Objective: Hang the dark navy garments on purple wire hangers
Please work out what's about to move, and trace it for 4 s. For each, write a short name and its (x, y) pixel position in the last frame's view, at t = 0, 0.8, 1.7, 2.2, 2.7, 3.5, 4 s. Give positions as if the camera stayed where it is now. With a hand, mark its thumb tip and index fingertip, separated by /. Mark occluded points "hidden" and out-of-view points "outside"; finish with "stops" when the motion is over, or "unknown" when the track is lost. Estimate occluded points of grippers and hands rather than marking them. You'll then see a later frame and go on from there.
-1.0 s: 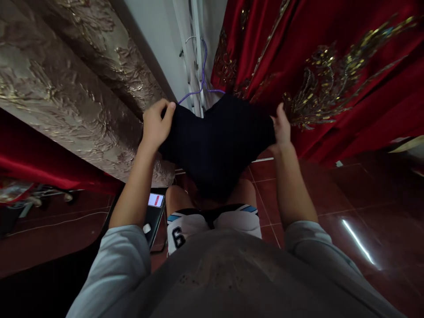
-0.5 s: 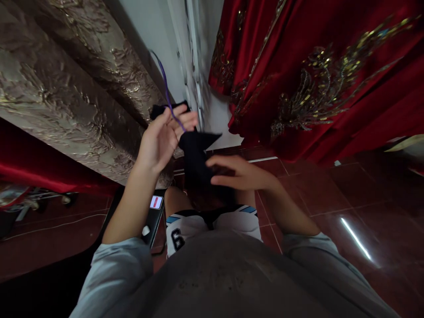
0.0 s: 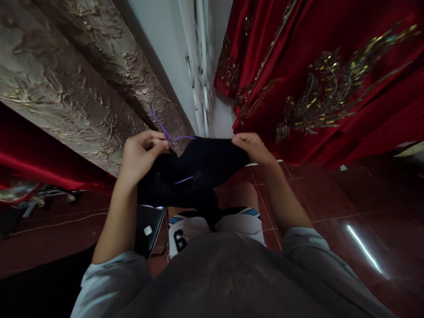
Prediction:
dark navy zip-up garment: (197, 170) (216, 143) (204, 141) (207, 144) (223, 137) (206, 171) (201, 158)
purple wire hanger: (168, 140) (198, 95) stops
left hand: (167, 141)/(166, 137) (206, 168)/(204, 162) (212, 170)/(211, 174) (204, 125)/(203, 123) (179, 146)/(179, 153) (194, 177)/(192, 178) (153, 142)/(148, 149)
right hand: (231, 135)/(232, 144) (242, 152)/(242, 153) (207, 133)/(206, 142) (207, 127)/(209, 138) (205, 155)/(204, 161) (210, 133)/(205, 132) (222, 134)/(230, 140)

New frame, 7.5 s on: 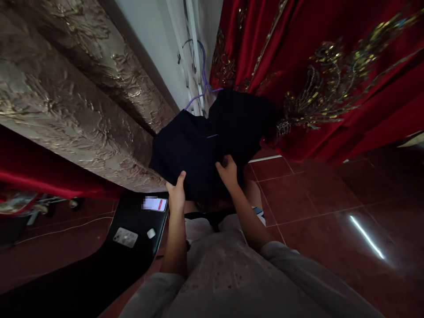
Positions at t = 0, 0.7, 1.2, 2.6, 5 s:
dark navy zip-up garment: (209, 143) (209, 136) (211, 141) (213, 148) (216, 149)
left hand: (193, 172)/(187, 163) (214, 172)/(214, 175) (207, 128)/(208, 128) (182, 151)/(187, 151) (176, 117)/(169, 116)
right hand: (214, 159)/(219, 162) (211, 125)/(211, 141) (209, 129)/(209, 141) (204, 168)/(204, 159) unknown

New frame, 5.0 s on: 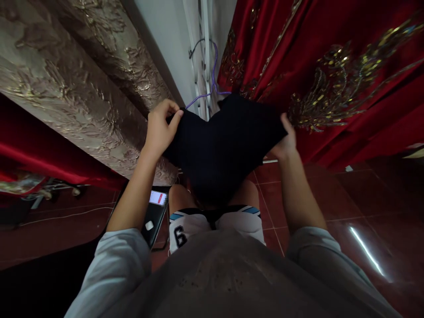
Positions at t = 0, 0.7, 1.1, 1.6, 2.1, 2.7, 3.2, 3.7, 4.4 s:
dark navy zip-up garment: (219, 146) (206, 177) (196, 166) (212, 148) (211, 139) (206, 141) (211, 138) (218, 130) (206, 177)
purple wire hanger: (213, 93) (188, 144) (163, 133) (198, 90) stops
left hand: (182, 111)/(176, 110) (202, 145)/(209, 148) (165, 133)/(163, 134) (200, 156)/(201, 145) (208, 164)/(198, 154) (215, 171)/(215, 175) (211, 126)/(211, 122) (162, 134)/(163, 134) (199, 166)/(206, 163)

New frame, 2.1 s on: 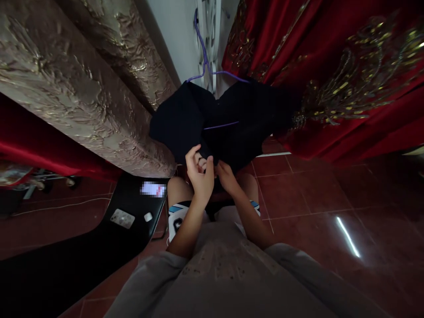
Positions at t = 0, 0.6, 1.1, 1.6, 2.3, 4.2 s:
dark navy zip-up garment: (215, 131) (210, 133) (218, 129) (222, 121) (208, 172) (230, 119)
purple wire hanger: (207, 72) (207, 72) (207, 72) (207, 72) (207, 72) (196, 60)
left hand: (212, 158)/(201, 147) (216, 165)/(216, 169) (219, 115)/(218, 111) (160, 124)/(162, 124) (202, 160)/(208, 157) (173, 96)/(171, 104)
right hand: (212, 162)/(212, 172) (217, 123)/(214, 133) (218, 108)/(220, 124) (202, 142)/(206, 152) (207, 150)/(201, 151) (359, 64)/(273, 85)

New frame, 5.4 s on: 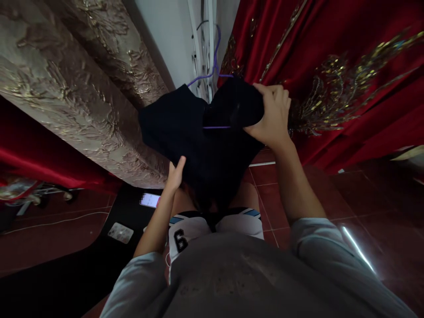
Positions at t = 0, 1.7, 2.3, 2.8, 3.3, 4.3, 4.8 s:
dark navy zip-up garment: (209, 140) (217, 136) (225, 133) (231, 147) (211, 172) (220, 148) (220, 145)
purple wire hanger: (215, 74) (215, 74) (215, 74) (215, 74) (215, 74) (211, 95) (215, 93)
left hand: (182, 156)/(180, 148) (217, 124)/(216, 129) (181, 150)/(184, 150) (206, 150)/(208, 151) (200, 176)/(197, 179) (184, 114)/(180, 108) (179, 118)/(179, 112)
right hand: (243, 121)/(257, 84) (219, 127)/(218, 141) (221, 152)/(216, 158) (209, 167)/(212, 155) (217, 132)/(212, 126) (269, 118)/(264, 121) (280, 106)/(262, 118)

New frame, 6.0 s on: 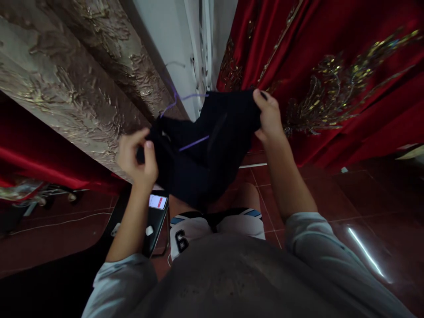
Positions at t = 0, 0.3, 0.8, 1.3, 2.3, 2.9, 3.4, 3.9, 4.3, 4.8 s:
dark navy zip-up garment: (207, 150) (216, 144) (220, 140) (219, 139) (211, 139) (214, 137) (221, 147) (201, 181) (205, 170) (202, 161)
purple wire hanger: (179, 99) (205, 96) stops
left hand: (160, 145)/(154, 129) (200, 157)/(201, 142) (209, 165)/(210, 160) (212, 167)/(213, 163) (217, 170)/(216, 170) (196, 126)/(196, 125) (173, 150)/(174, 154) (198, 163)/(200, 156) (180, 177)/(179, 182) (165, 141)/(165, 143)
right hand: (254, 89)/(247, 97) (286, 97)/(274, 102) (213, 163)/(213, 172) (213, 167)/(213, 171) (211, 121)/(210, 131) (211, 144)/(215, 152) (213, 161)/(213, 166) (200, 163)/(194, 165) (216, 136)/(213, 135) (228, 138)/(235, 144)

